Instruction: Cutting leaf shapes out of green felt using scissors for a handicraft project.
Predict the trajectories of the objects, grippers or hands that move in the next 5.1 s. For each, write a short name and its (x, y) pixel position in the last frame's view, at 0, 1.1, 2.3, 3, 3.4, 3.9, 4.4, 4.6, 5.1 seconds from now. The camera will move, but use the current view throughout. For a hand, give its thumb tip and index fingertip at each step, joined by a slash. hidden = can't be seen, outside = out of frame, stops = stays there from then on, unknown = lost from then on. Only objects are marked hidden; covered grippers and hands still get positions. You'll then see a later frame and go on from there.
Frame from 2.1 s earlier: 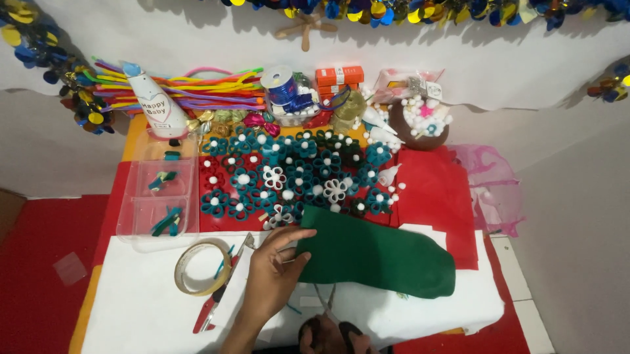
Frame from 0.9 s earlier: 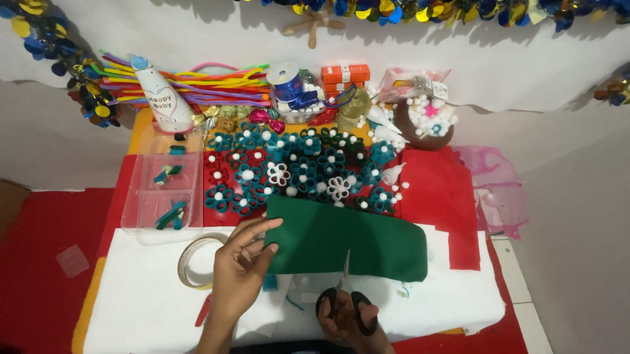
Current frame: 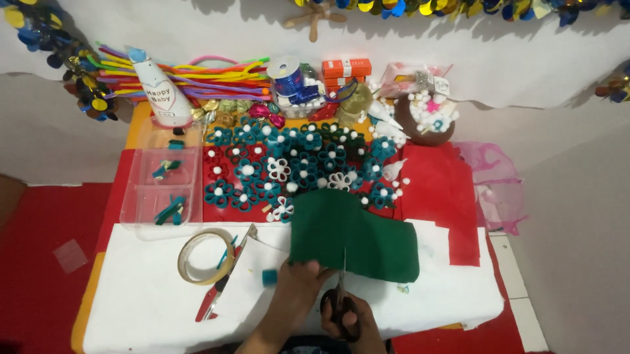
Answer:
black-handled scissors: (341, 293) (341, 299) (335, 297) (340, 298) (349, 294) (350, 292) (349, 296) (377, 284) (390, 270)
green felt piece: (349, 238) (331, 243) (322, 248) (327, 252) (327, 260) (326, 266) (300, 272) (292, 273) (283, 260)
oblong green felt offcut: hidden hidden hidden hidden hidden hidden (370, 252) (370, 252) (362, 241)
left hand: (333, 266)/(330, 261) (321, 260)/(310, 243) (331, 269)/(314, 251) (331, 261)/(321, 262) (339, 272)/(312, 258) (336, 279)/(310, 260) (324, 289)/(294, 275) (314, 296)/(300, 277) (299, 285)/(271, 254)
right hand: (353, 316)/(327, 317) (345, 317)/(326, 318) (346, 321)/(325, 320) (345, 304)/(327, 313) (362, 306)/(346, 292) (360, 301)/(338, 305) (362, 300)/(345, 302) (380, 288)/(357, 295) (371, 263)/(392, 258)

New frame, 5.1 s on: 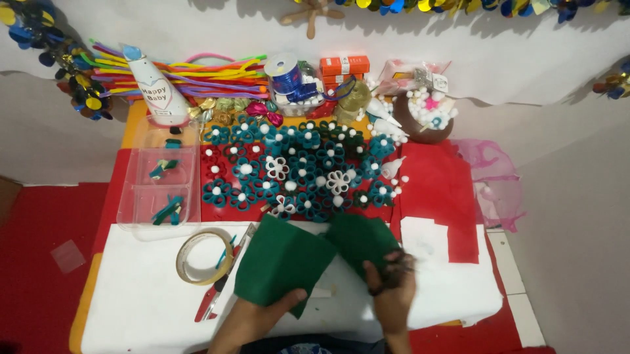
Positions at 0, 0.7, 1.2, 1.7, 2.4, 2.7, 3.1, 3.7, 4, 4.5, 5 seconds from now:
black-handled scissors: (392, 271) (381, 249) (371, 259) (334, 297) (342, 294) stops
green felt piece: (283, 263) (301, 251) (298, 242) (285, 234) (287, 239) (287, 236) (294, 239) (294, 246) (296, 250) (303, 253) (306, 259)
oblong green felt offcut: (363, 243) (433, 225) stops
left hand: (300, 288)/(272, 257) (319, 271)/(286, 244) (306, 260)/(288, 243) (303, 250)/(261, 234) (308, 254)/(279, 236) (324, 259)/(282, 241) (328, 262)/(290, 240) (327, 267)/(304, 260) (328, 267)/(309, 266) (334, 272)/(313, 279) (337, 275)/(315, 267)
right hand: (372, 265)/(394, 260) (379, 240)/(372, 241) (354, 273)/(348, 238) (309, 311)/(320, 297) (331, 312)/(335, 305) (320, 304)/(336, 304) (318, 314)/(336, 296) (322, 307)/(339, 297) (319, 307)/(337, 296) (328, 303)/(341, 298) (323, 300)/(344, 302)

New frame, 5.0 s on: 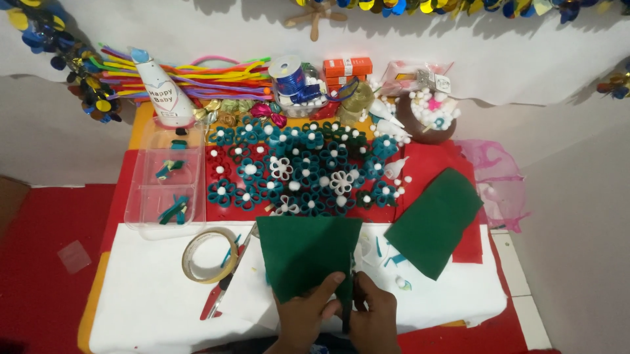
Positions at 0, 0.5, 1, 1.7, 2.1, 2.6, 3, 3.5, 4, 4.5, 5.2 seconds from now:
black-handled scissors: (348, 292) (350, 292) (353, 292) (354, 295) (352, 292) (361, 284) (390, 272) (384, 276) (397, 263) (384, 277) (376, 285)
green felt piece: (308, 256) (307, 259) (304, 267) (306, 266) (304, 276) (310, 273) (311, 250) (310, 263) (301, 267) (314, 271) (309, 264)
left hand: (339, 272)/(317, 264) (340, 275)/(337, 297) (340, 278)/(309, 266) (337, 280)/(292, 269) (338, 284)/(312, 272) (341, 284)/(302, 255) (302, 263)/(281, 269) (299, 263)/(288, 233) (291, 261)/(288, 260) (336, 279)/(307, 239) (333, 261)/(304, 251)
right hand: (325, 297)/(346, 299) (331, 299)/(350, 302) (329, 299)/(340, 294) (329, 299)/(330, 276) (331, 297)/(348, 303) (336, 287)/(349, 294) (364, 274)/(360, 257) (353, 277)/(359, 265) (369, 271)/(365, 253) (351, 275)/(358, 274) (350, 314)/(381, 299)

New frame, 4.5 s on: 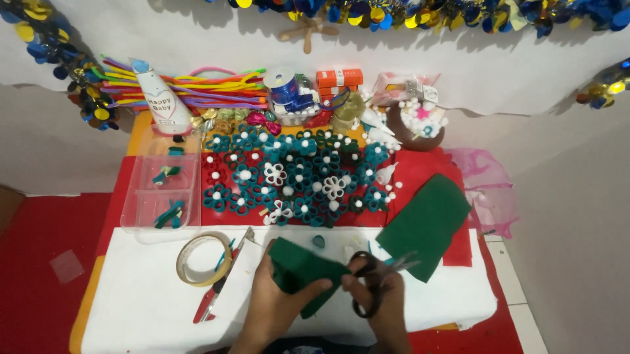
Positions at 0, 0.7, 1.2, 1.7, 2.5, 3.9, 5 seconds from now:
black-handled scissors: (375, 278) (367, 285) (366, 284) (374, 285) (375, 290) (394, 272) (379, 250)
green felt piece: (307, 272) (301, 265) (303, 266) (309, 266) (325, 280) (333, 287) (341, 269)
left hand: (328, 279)/(300, 241) (325, 261)/(297, 251) (326, 262)/(305, 251) (331, 267)/(325, 259) (343, 280)/(337, 271) (327, 266)/(325, 272) (339, 245)/(338, 254)
right hand: (344, 277)/(350, 275) (343, 314)/(373, 299) (342, 311)/(377, 298) (353, 307)/(381, 295) (358, 305)/(384, 298) (372, 301)/(393, 269) (377, 269)/(401, 260)

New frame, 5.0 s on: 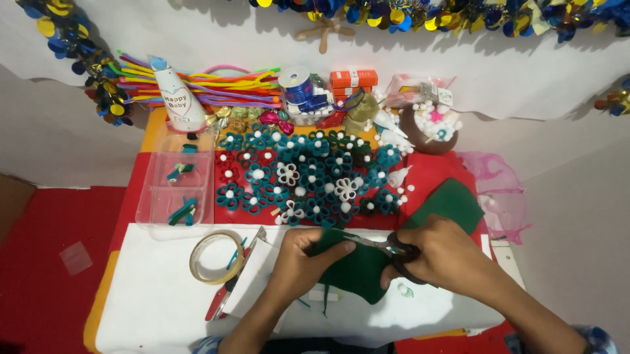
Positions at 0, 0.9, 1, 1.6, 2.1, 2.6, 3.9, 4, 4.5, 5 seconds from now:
black-handled scissors: (390, 250) (383, 255) (381, 256) (397, 255) (356, 263) (347, 273) (382, 248) (377, 250) (381, 240) (383, 242)
green felt piece: (352, 267) (352, 285) (352, 285) (334, 257) (331, 236) (333, 237) (329, 260) (327, 265) (329, 270) (335, 228)
left hand: (351, 244)/(349, 252) (363, 260)/(362, 262) (362, 260)/(365, 259) (313, 222)/(334, 225) (323, 233)/(337, 217) (330, 236)/(347, 228) (319, 247)/(303, 209) (329, 264)/(326, 233) (330, 243)/(334, 236) (318, 220)/(314, 221)
right hand: (387, 269)/(412, 261) (375, 279)/(391, 276) (374, 277)/(391, 279) (369, 263)/(381, 262) (340, 253)/(347, 245) (336, 262)/(337, 252) (355, 255)/(361, 244) (348, 261)/(354, 250) (348, 243)/(353, 240) (350, 249)/(358, 231)

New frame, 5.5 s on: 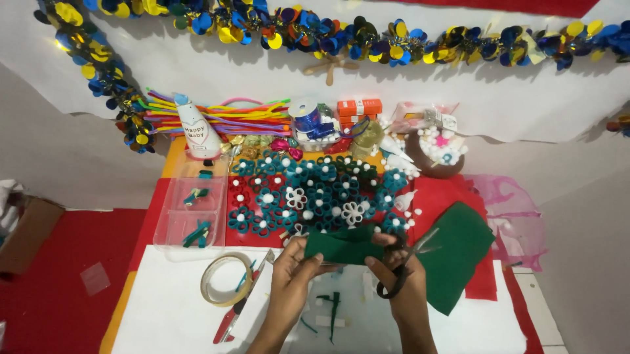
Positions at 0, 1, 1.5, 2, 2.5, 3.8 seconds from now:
black-handled scissors: (403, 265) (388, 277) (388, 265) (384, 268) (365, 287) (343, 328)
green felt piece: (343, 247) (340, 272) (341, 266) (338, 282) (331, 276) (323, 255)
left hand: (319, 253)/(322, 245) (328, 264)/(333, 261) (331, 263)/(331, 265) (324, 256)/(326, 267) (320, 248)/(320, 250) (294, 229)/(298, 225)
right hand: (369, 260)/(378, 237) (356, 273)/(366, 264) (360, 259)/(367, 257) (356, 265)/(364, 258) (338, 285)/(348, 282) (350, 334)/outside

